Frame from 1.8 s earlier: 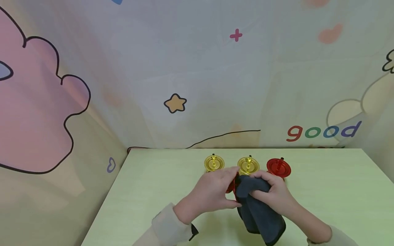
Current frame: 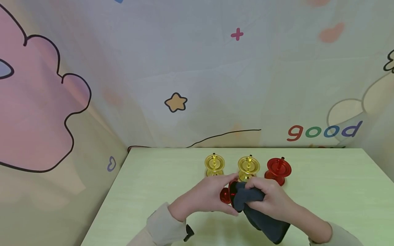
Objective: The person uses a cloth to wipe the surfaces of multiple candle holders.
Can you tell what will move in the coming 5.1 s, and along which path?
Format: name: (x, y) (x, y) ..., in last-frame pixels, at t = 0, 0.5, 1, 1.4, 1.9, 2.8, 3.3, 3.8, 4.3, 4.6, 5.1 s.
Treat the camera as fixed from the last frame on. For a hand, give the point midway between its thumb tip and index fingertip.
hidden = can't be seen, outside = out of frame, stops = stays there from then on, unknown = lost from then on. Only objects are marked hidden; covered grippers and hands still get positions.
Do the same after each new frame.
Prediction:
red candle holder: (230, 195) (233, 191) (231, 195) (226, 188) (229, 186) (232, 198) (233, 196) (235, 192) (234, 202) (236, 193) (236, 191)
dark gray cloth: (260, 210) (261, 210) (260, 211) (265, 196) (263, 206) (268, 217) (267, 215) (264, 215) (269, 218) (265, 214) (264, 216)
left hand: (240, 190) (241, 188) (241, 191) (232, 181) (233, 179) (240, 192) (238, 186) (240, 188) (241, 191) (238, 184) (242, 188)
right hand: (244, 191) (245, 186) (244, 187) (255, 168) (247, 173) (241, 187) (246, 182) (246, 181) (246, 186) (248, 181) (247, 182)

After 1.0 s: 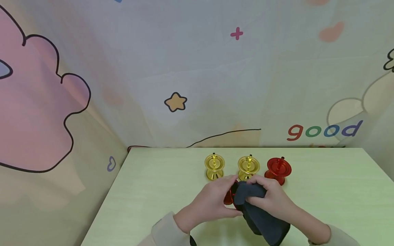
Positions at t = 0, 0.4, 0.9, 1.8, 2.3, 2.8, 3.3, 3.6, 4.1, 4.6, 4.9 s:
red candle holder: (231, 195) (226, 188) (228, 185) (232, 198) (233, 195) (235, 192) (234, 202) (236, 192) (236, 191) (234, 197) (235, 190)
dark gray cloth: (260, 211) (265, 196) (263, 205) (268, 217) (267, 214) (264, 215) (269, 218) (265, 214) (265, 215) (269, 214) (265, 213)
left hand: (240, 190) (232, 181) (233, 179) (239, 192) (238, 185) (240, 188) (241, 191) (238, 184) (241, 188) (239, 187) (238, 185)
right hand: (243, 187) (255, 168) (247, 172) (241, 186) (246, 182) (246, 181) (246, 185) (248, 181) (247, 182) (247, 181) (247, 178)

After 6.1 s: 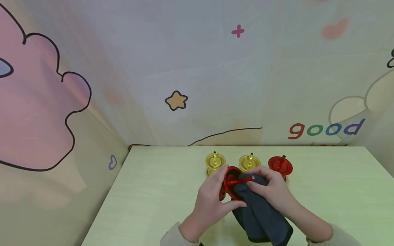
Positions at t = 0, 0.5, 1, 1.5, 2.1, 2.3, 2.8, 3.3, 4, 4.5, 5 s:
red candle holder: (231, 184) (228, 195) (232, 188) (233, 188) (230, 190) (227, 190) (230, 186) (231, 184) (235, 191) (239, 200) (238, 192)
dark gray cloth: (260, 209) (264, 214) (263, 210) (264, 210) (265, 213) (267, 209) (259, 193) (258, 197) (262, 209) (269, 213) (265, 209)
left hand: (237, 181) (237, 187) (237, 186) (237, 184) (233, 186) (229, 184) (228, 179) (232, 177) (236, 185) (237, 189) (234, 181)
right hand: (244, 175) (244, 180) (246, 175) (246, 176) (247, 178) (252, 173) (255, 173) (247, 182) (248, 188) (252, 188) (249, 183)

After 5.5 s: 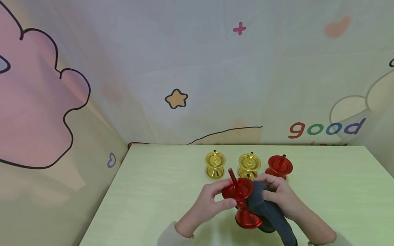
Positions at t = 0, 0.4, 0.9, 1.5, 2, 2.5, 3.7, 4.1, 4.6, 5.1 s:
red candle holder: (241, 197) (240, 190) (237, 190) (242, 191) (236, 188) (241, 197) (237, 195) (237, 189) (235, 188) (243, 203)
dark gray cloth: (269, 210) (266, 206) (262, 210) (267, 210) (261, 213) (267, 213) (263, 214) (261, 212) (259, 212) (267, 216)
left hand: (237, 183) (232, 176) (234, 176) (234, 177) (234, 177) (234, 177) (233, 177) (231, 175) (234, 175) (238, 183)

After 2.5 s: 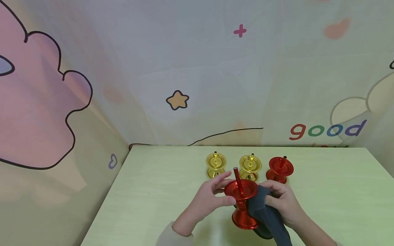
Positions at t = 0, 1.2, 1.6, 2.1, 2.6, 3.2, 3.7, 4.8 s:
red candle holder: (242, 198) (238, 196) (238, 190) (236, 189) (243, 204) (219, 189) (191, 176) (182, 166)
dark gray cloth: (268, 215) (263, 215) (261, 213) (260, 213) (268, 218) (280, 204) hidden (337, 190)
left hand: (234, 179) (233, 178) (232, 176) (234, 176) (238, 184) (216, 173) (190, 166) (184, 157)
right hand: (256, 186) (253, 187) (250, 184) (250, 185) (254, 185) (281, 177) unknown

